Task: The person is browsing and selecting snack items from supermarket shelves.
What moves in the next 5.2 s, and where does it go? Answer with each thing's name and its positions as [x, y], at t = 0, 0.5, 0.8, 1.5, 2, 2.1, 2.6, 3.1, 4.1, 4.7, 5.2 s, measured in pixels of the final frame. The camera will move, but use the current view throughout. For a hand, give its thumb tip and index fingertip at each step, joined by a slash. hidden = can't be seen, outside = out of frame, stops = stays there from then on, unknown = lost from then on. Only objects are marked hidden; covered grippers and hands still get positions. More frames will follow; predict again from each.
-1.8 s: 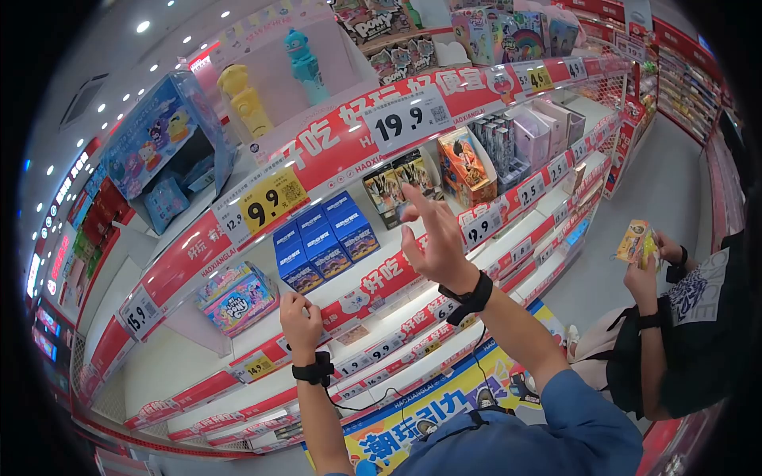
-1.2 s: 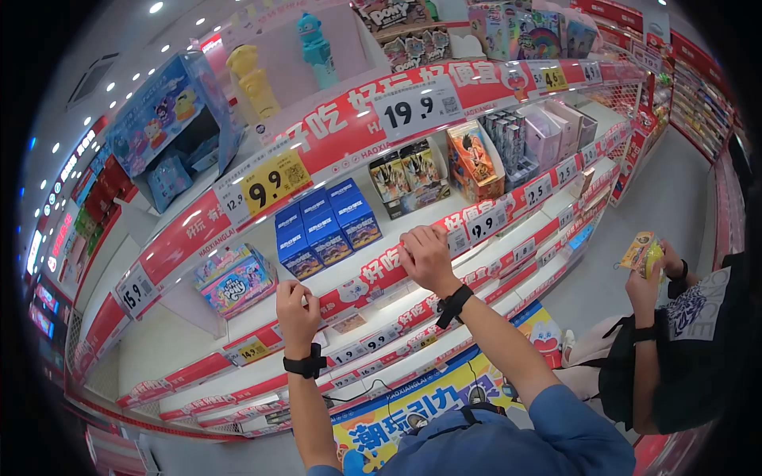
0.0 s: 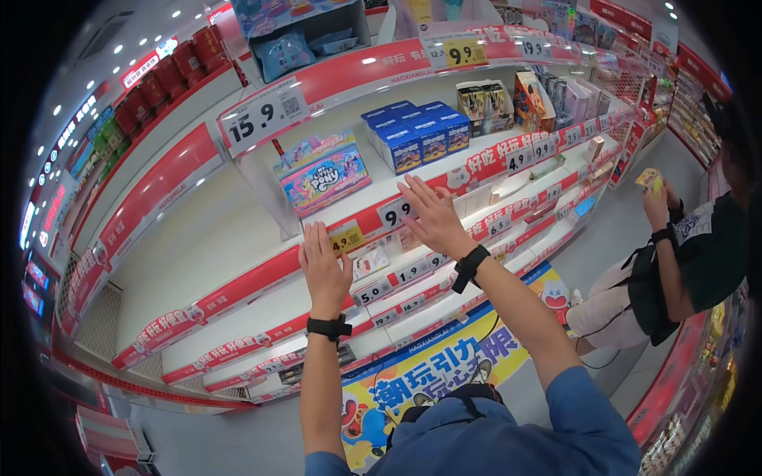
right hand: [408, 220]/[404, 188] [394, 220]/[394, 196] [394, 220]/[394, 195] [394, 220]/[394, 195] [392, 219]/[393, 194] [392, 219]/[393, 194] [392, 219]/[393, 194] [415, 237]/[412, 211] [403, 255]/[406, 244] [383, 275]/[383, 267] [363, 282]/[367, 275]

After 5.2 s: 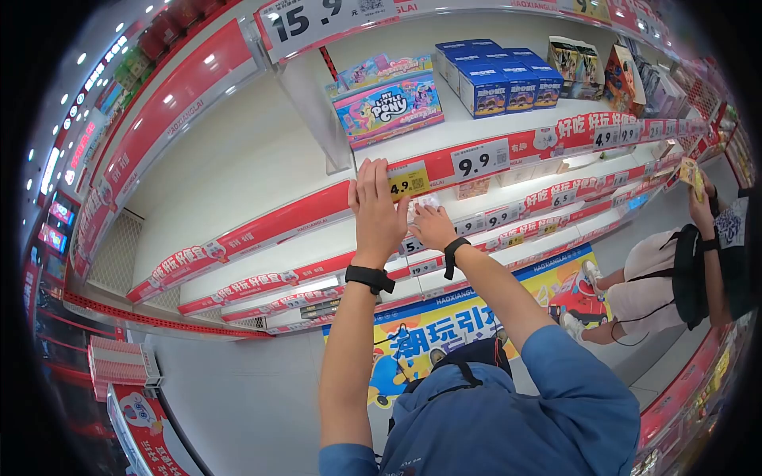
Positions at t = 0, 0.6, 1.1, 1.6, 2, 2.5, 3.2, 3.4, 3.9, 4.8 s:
left hand: [405, 197]/[384, 161] [406, 198]/[385, 162] [408, 241]/[405, 229] [413, 229]/[401, 215] [411, 223]/[401, 208] [392, 253]/[385, 238] [387, 355]/[386, 335] [374, 369]/[370, 352] [304, 373]/[301, 362] outside
right hand: [411, 230]/[417, 222] [437, 234]/[440, 226] [435, 226]/[442, 222] [434, 224]/[444, 221] [435, 223]/[443, 219] [559, 305]/[558, 304] [535, 442]/[538, 438] outside outside outside

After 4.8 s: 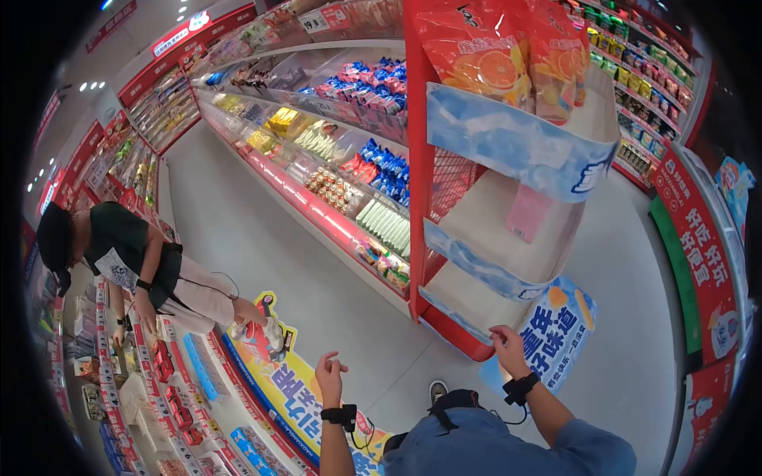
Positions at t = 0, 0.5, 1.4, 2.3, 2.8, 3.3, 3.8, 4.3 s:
left hand: [336, 363]/[337, 355] [255, 256]/[255, 249] [282, 159]/[286, 156] [259, 144]/[262, 140] [259, 129]/[262, 126] [252, 128]/[255, 124] [228, 130]/[230, 128] [229, 124]/[231, 122]
right hand: [493, 336]/[490, 331] [384, 230]/[382, 225] [362, 166]/[371, 156] [278, 135]/[280, 126] [278, 125]/[281, 120] [256, 121]/[257, 116] [259, 116]/[263, 108] [234, 121]/[232, 116]

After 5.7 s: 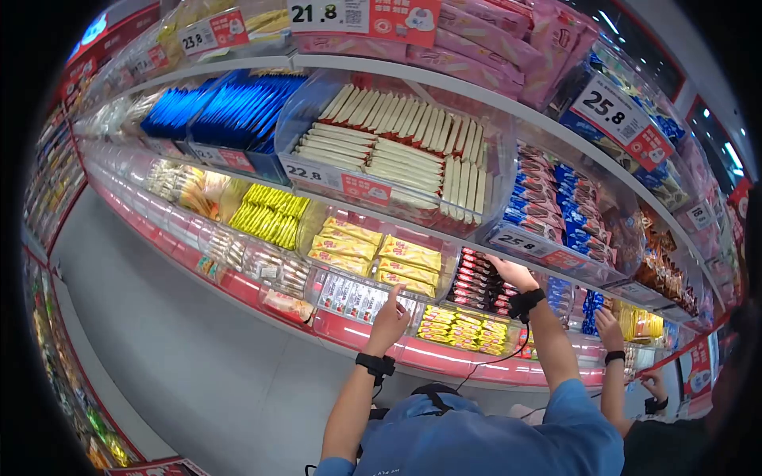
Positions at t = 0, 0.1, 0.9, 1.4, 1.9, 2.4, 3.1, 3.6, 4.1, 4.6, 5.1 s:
left hand: [408, 315]/[402, 286] [405, 316]/[402, 287] [401, 315]/[400, 288] [403, 316]/[399, 288] [403, 316]/[399, 289] [403, 316]/[402, 288] [401, 314]/[401, 286] [402, 311]/[401, 288] [400, 312]/[400, 285] [291, 390]/[281, 369] [239, 375]/[234, 372]
right hand: [487, 258]/[488, 251] [486, 266]/[489, 258] [578, 214]/[574, 193] [541, 219]/[532, 191] [620, 153]/[617, 131] [559, 18]/outside [640, 75]/[644, 48] [595, 281]/[605, 250] [574, 298]/[590, 271] [544, 401]/[549, 391] [512, 422]/[515, 416]

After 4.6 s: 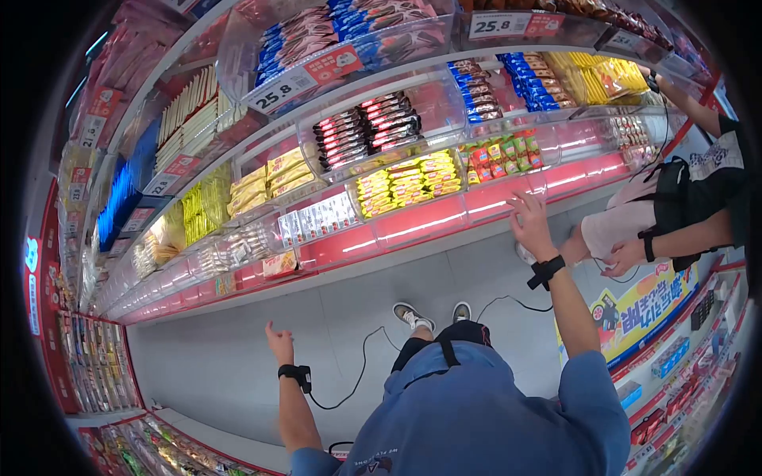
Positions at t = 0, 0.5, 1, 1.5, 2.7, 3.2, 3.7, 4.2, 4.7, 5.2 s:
clear and pink pack of biscuit sticks: hidden hidden hidden [313, 226] [254, 246] [259, 247] [229, 252] [311, 226] [302, 233] hidden
left hand: [283, 329]/[269, 317] [247, 342]/[244, 342] [228, 303]/[225, 306] [198, 294]/[194, 295] [254, 238]/[261, 246] [257, 252]/[267, 247] [224, 244]/[238, 243] [246, 264]/[251, 260] [221, 290]/[226, 286] [213, 282]/[219, 279]
right hand: [513, 216]/[510, 201] [484, 258]/[482, 249] [345, 255]/[345, 250] [303, 231]/[312, 227] [266, 262]/[265, 250] [260, 260]/[263, 241] [243, 267]/[238, 249] [301, 231]/[311, 225] [295, 233]/[305, 232] [297, 227]/[302, 225]

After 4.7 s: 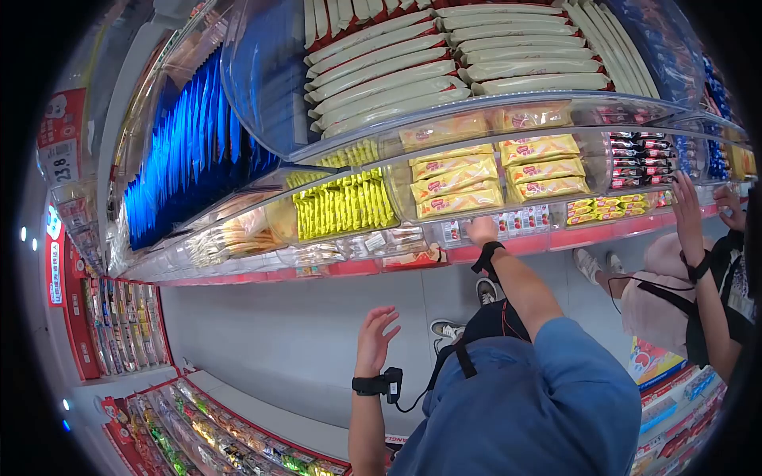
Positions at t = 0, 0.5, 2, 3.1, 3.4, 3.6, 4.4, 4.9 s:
small clear pack of dark brown biscuits: hidden hidden hidden [386, 223] [368, 240] [367, 244] [368, 249] [392, 260]
left hand: [385, 316]/[388, 308] [367, 303]/[374, 297] [261, 313]/[265, 310] [259, 309]/[264, 307] [267, 303]/[273, 302] [283, 297]/[289, 296] [307, 310]/[309, 302] [316, 309]/[316, 298]
right hand: [463, 223]/[474, 223] [471, 217]/[476, 215] [378, 224]/[377, 216] [380, 225]/[386, 218] [368, 236]/[365, 229] [375, 248]/[369, 238] [372, 256]/[377, 251] [393, 270]/[392, 256]

